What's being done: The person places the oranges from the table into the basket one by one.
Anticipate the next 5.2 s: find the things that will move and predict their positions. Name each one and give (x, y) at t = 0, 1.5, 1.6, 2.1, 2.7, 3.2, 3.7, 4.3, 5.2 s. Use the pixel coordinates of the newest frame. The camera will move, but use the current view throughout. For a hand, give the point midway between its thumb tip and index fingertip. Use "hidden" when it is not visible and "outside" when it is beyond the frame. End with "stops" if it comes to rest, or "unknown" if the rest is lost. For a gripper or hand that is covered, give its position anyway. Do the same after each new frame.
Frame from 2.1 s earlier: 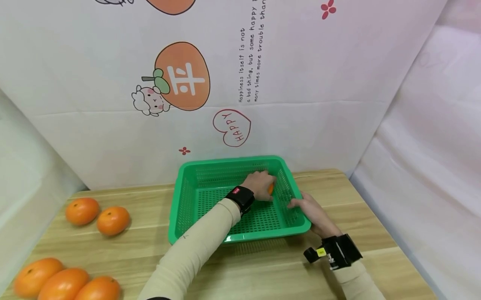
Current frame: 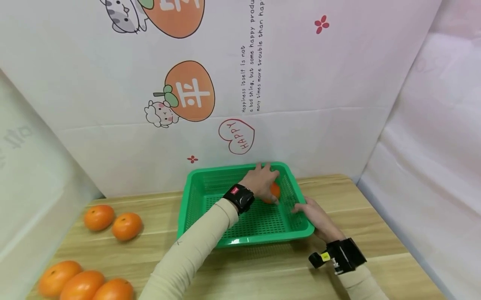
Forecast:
left hand: (284, 189) (270, 182) (268, 183) (264, 187) (254, 190) (248, 191) (229, 197) (217, 200) (192, 211)

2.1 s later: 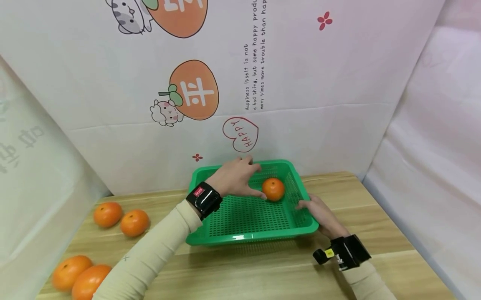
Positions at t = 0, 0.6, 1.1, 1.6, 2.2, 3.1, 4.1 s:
left hand: (268, 185) (258, 187) (252, 189) (233, 194) (221, 197) (197, 208) (169, 243)

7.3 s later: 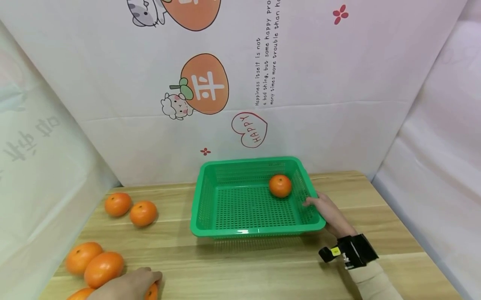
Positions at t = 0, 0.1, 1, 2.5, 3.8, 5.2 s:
orange: hidden (146, 291) (160, 278) (187, 245) (215, 213) (235, 200)

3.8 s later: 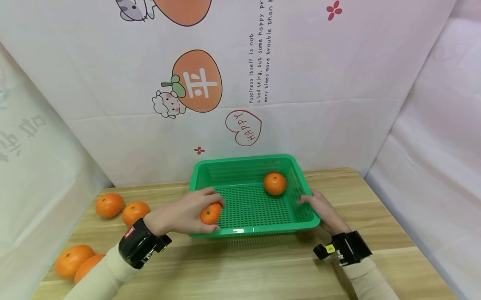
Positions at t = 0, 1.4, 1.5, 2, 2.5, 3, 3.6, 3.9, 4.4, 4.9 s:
orange: (210, 213) (230, 199) (232, 199) (242, 195) (255, 194) (261, 192) (272, 197) (278, 200) (285, 204) (285, 205)
left hand: (225, 221) (243, 207) (245, 207) (255, 203) (268, 201) (275, 199) (286, 204) (291, 207) (299, 212) (300, 212)

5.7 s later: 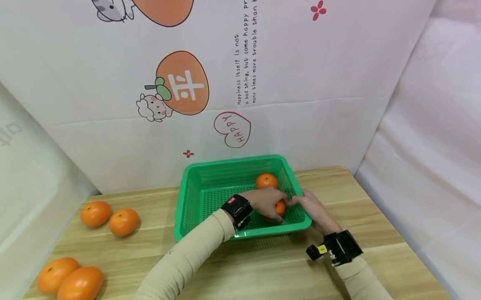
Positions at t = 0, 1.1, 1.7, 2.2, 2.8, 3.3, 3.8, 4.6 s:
left hand: (292, 213) (290, 211) (290, 211) (291, 208) (293, 195) (294, 190) (301, 201) (280, 215)

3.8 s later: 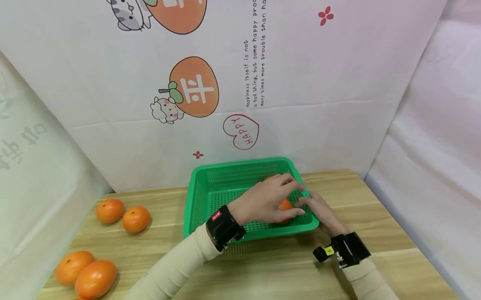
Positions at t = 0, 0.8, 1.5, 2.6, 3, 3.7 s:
left hand: (308, 201) (287, 215) (246, 218) (188, 227) (176, 232) (137, 246)

